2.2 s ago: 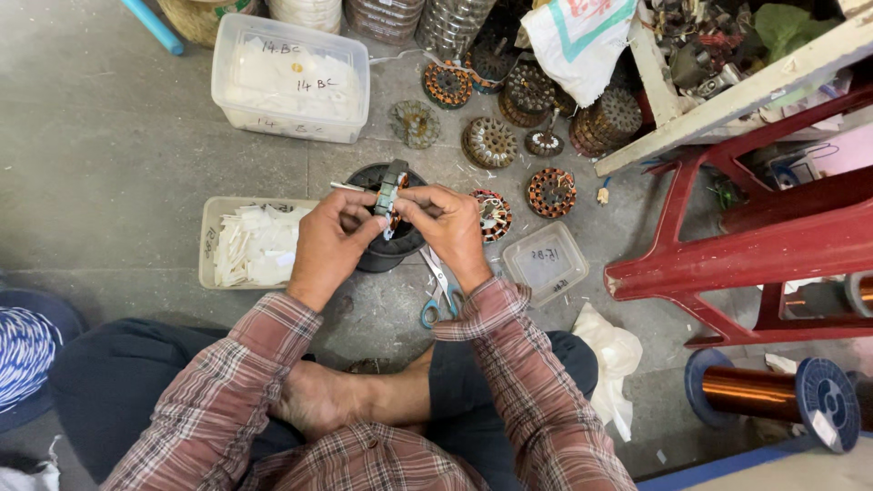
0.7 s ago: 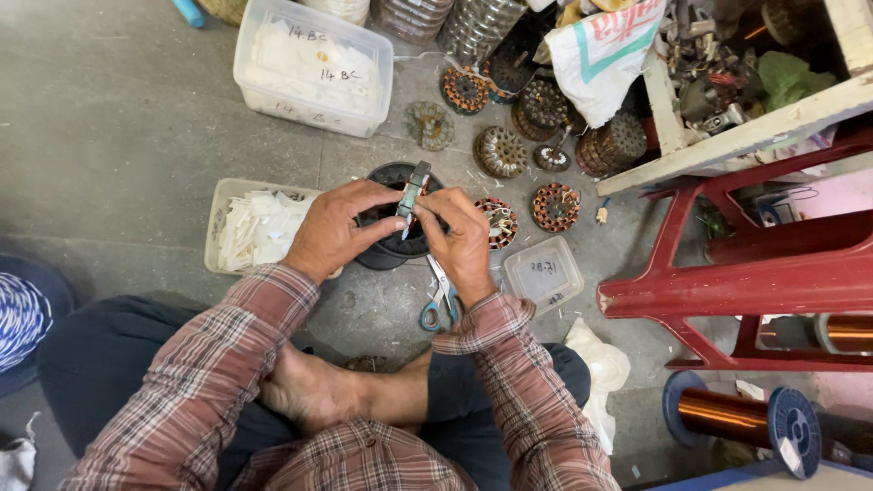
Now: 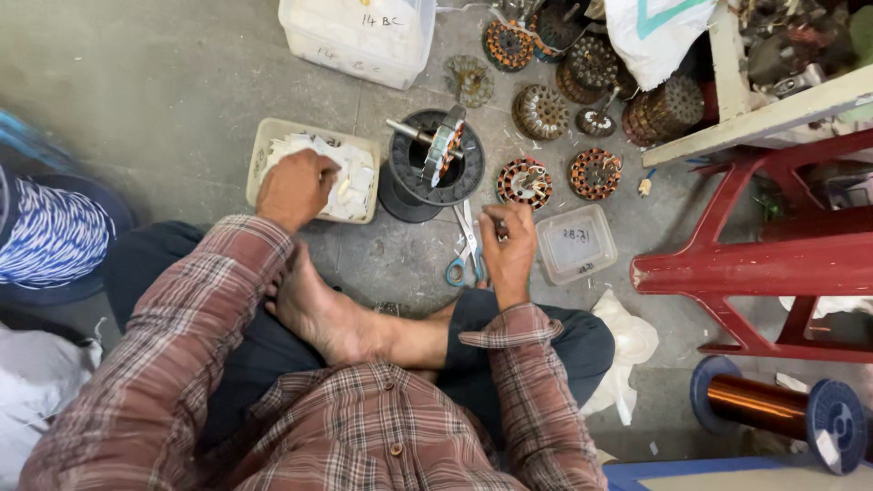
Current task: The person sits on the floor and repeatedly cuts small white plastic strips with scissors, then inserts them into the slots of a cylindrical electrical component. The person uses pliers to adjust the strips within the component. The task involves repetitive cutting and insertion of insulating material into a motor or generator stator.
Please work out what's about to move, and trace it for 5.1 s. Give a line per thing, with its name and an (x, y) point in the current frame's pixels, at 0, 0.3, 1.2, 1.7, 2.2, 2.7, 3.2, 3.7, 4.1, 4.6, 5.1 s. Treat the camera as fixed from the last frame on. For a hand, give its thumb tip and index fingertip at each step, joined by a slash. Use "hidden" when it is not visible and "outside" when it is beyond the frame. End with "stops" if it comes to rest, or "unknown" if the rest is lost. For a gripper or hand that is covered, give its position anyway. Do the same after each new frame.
blue-handled scissors: (468, 250) (468, 249) (463, 246) (469, 242) (478, 283) (478, 293) (475, 284) (477, 232) (475, 240) stops
small white insulating strip: hidden hidden (344, 172) (420, 194) (465, 224) (478, 236) (466, 234) (457, 237) (454, 232) (455, 251) (459, 168)
left hand: (339, 179)/(340, 168) (339, 204)/(336, 191) (335, 175)/(336, 167) (415, 201)/(420, 178) (464, 228)/(466, 212) (476, 240)/(477, 227) (466, 238)/(467, 226) (454, 240)/(454, 228) (445, 232)/(447, 226) (454, 246)/(452, 241) (438, 173)/(439, 163)
right hand: (481, 217)/(485, 210) (458, 269)/(465, 256) (453, 275)/(476, 242) (461, 262)/(473, 238) (456, 333)/(472, 260) (448, 337)/(476, 264) (443, 313)/(476, 252) (454, 255)/(475, 211) (472, 234)/(471, 217) (460, 248)/(463, 243) (467, 176)/(465, 165)

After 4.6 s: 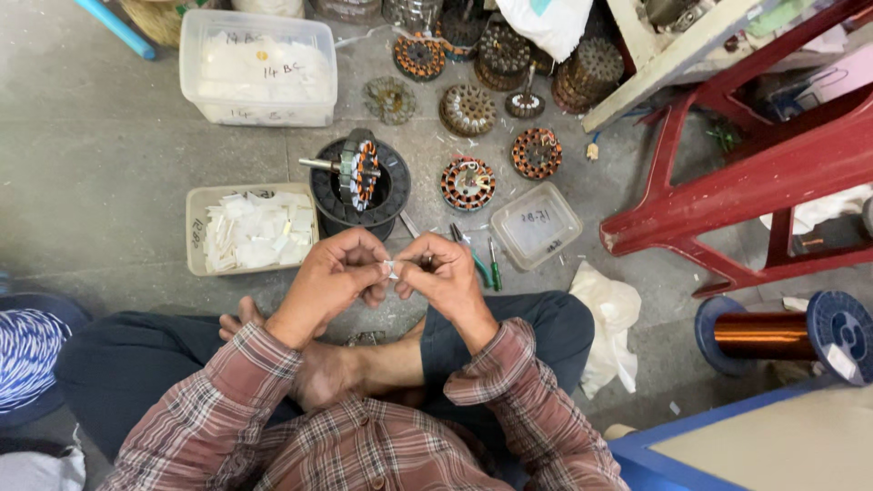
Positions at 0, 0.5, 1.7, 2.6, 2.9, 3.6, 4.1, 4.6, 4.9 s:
small green-handled screwdriver: (494, 267) (494, 267) hidden hidden hidden hidden (490, 250) (447, 286) (437, 263)
small white insulating strip: (390, 270) (375, 190) (367, 157) (356, 165) (356, 168) hidden hidden hidden hidden
left hand: (386, 266)/(383, 261) (354, 200)/(354, 190) (355, 185)/(347, 148) (353, 187)/(350, 157) (354, 193)/(347, 161) (361, 231)/(372, 140) (390, 223)/(347, 140) (351, 176)/(366, 157) (352, 175)/(357, 159)
right hand: (396, 266)/(398, 260) (384, 195)/(381, 185) (378, 156)/(378, 152) (368, 163)/(366, 158) (365, 167)/(369, 156) (486, 269)/(492, 262) (484, 259)/(497, 243) (445, 278)/(440, 264) (436, 262)/(432, 243)

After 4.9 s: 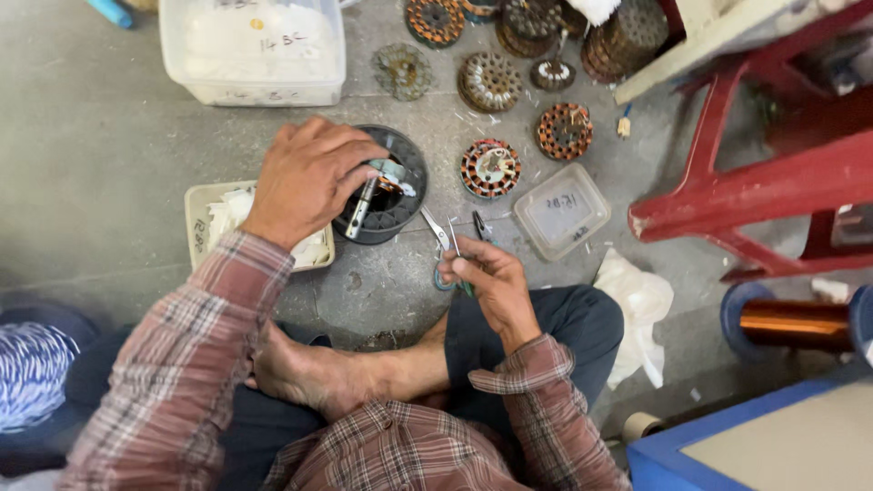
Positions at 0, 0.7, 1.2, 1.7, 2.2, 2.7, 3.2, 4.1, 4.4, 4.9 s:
copper-wound stator with steel shaft: (381, 172) (394, 174) (399, 178) (400, 178) (400, 178) (400, 178) (399, 180) (392, 176) (375, 175) (381, 179)
small green-handled screwdriver: (461, 265) (440, 245) (430, 238) (423, 238) (414, 239) (408, 238) (404, 238) (422, 261) (475, 246) (465, 241)
left hand: (374, 176)/(379, 156) (383, 183)/(387, 159) (394, 188)/(393, 161) (402, 195)/(396, 162) (402, 191)/(396, 163) (404, 190)/(398, 163) (403, 192)/(402, 166) (396, 194)/(388, 158) (416, 201)/(328, 134) (417, 205)/(349, 122)
right hand: (460, 263)/(455, 241) (418, 244)/(409, 223) (410, 238)/(402, 216) (405, 237)/(401, 208) (397, 237)/(397, 203) (395, 234)/(397, 197) (389, 232)/(395, 196) (407, 253)/(414, 218) (469, 248)/(476, 228) (461, 250)/(464, 235)

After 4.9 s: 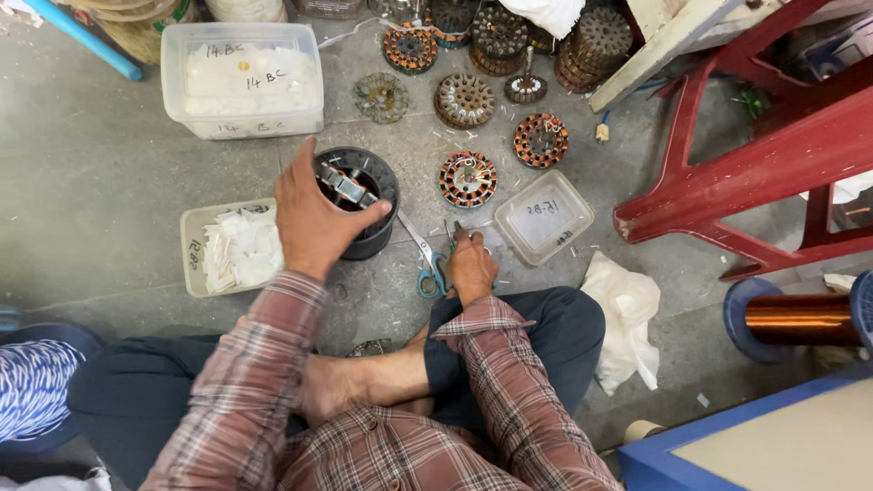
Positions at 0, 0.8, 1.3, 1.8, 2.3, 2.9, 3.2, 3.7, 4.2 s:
blue-handled scissors: (430, 261) (430, 261) (425, 253) (424, 257) (429, 262) (405, 317) (403, 318) (405, 313) (422, 253)
small white insulating strip: hidden hidden hidden (269, 240) (348, 244) (398, 253) (397, 256) (394, 259) (386, 266)
left hand: (385, 208)/(309, 138) (291, 223)/(277, 202) (283, 259)/(277, 237) (278, 251)/(276, 238) (349, 254)/(344, 227) (389, 258)/(391, 244) (389, 260)/(390, 247) (388, 263)/(389, 250) (376, 271)/(378, 261)
right hand: (456, 253)/(458, 238) (435, 265)/(443, 253) (433, 277)/(437, 249) (430, 275)/(435, 251) (428, 299)/(432, 245) (407, 364)/(415, 282) (405, 363)/(413, 283) (401, 358)/(415, 286) (408, 278)/(425, 236)

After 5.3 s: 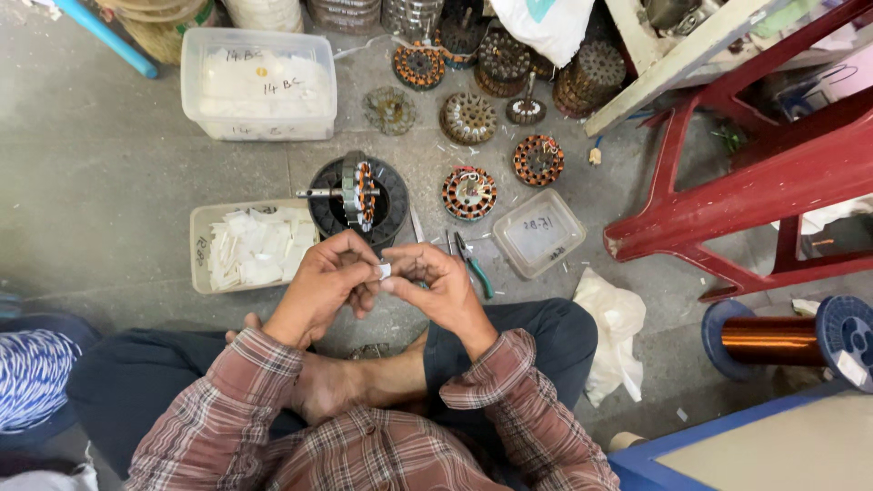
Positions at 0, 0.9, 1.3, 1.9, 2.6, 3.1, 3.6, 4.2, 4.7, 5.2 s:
copper-wound stator with steel shaft: (357, 191) (340, 189) (338, 190) (339, 191) (338, 195) (346, 192) stops
blue-handled scissors: (417, 229) (417, 229) (417, 229) (417, 229) (417, 229) (417, 229) (421, 260) stops
small white insulating strip: (383, 271) (352, 183) (350, 183) (346, 188) (344, 195) hidden hidden hidden hidden hidden
small white insulating strip: hidden hidden hidden hidden hidden hidden hidden hidden (271, 252) (302, 246)
left hand: (377, 267)/(374, 266) (354, 216)/(334, 181) (352, 217)/(334, 181) (349, 218)/(334, 181) (348, 226)/(331, 188) (346, 235)/(324, 159) (359, 245)/(352, 159) (279, 260)/(273, 250) (276, 248)/(267, 249) (305, 256)/(300, 226)
right hand: (390, 283)/(389, 264) (359, 183)/(359, 177) (355, 180)/(357, 175) (359, 186)/(359, 179) (353, 199)/(353, 184) (405, 241)/(407, 229) (412, 290)/(426, 268) (416, 285)/(428, 258) (418, 277)/(428, 254) (415, 275)/(421, 244)

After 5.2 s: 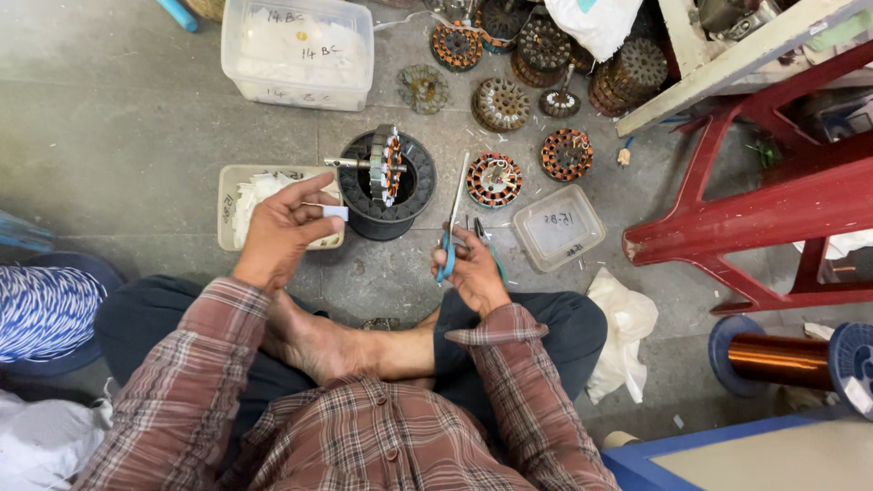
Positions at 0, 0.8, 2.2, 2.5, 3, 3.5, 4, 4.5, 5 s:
blue-handled scissors: (449, 239) (443, 287) (466, 234) (455, 237) (430, 245) stops
small white insulating strip: (336, 213) (432, 234) (420, 247) (411, 238) (410, 243) (400, 226) (387, 163) stops
left hand: (337, 223)/(335, 193) (428, 236)/(431, 225) (415, 248)/(415, 237) (402, 242)/(403, 234) (402, 246)/(404, 238) (388, 222)/(388, 220) (381, 192)/(370, 164) (382, 192)/(372, 165) (381, 188)/(377, 159)
right hand: (439, 255)/(446, 226) (427, 335)/(445, 262) (441, 261)/(461, 214) (442, 260)/(447, 223) (418, 246)/(421, 242) (403, 234)/(403, 217) (394, 167)/(393, 156) (392, 161)/(394, 157) (402, 164)/(401, 158)

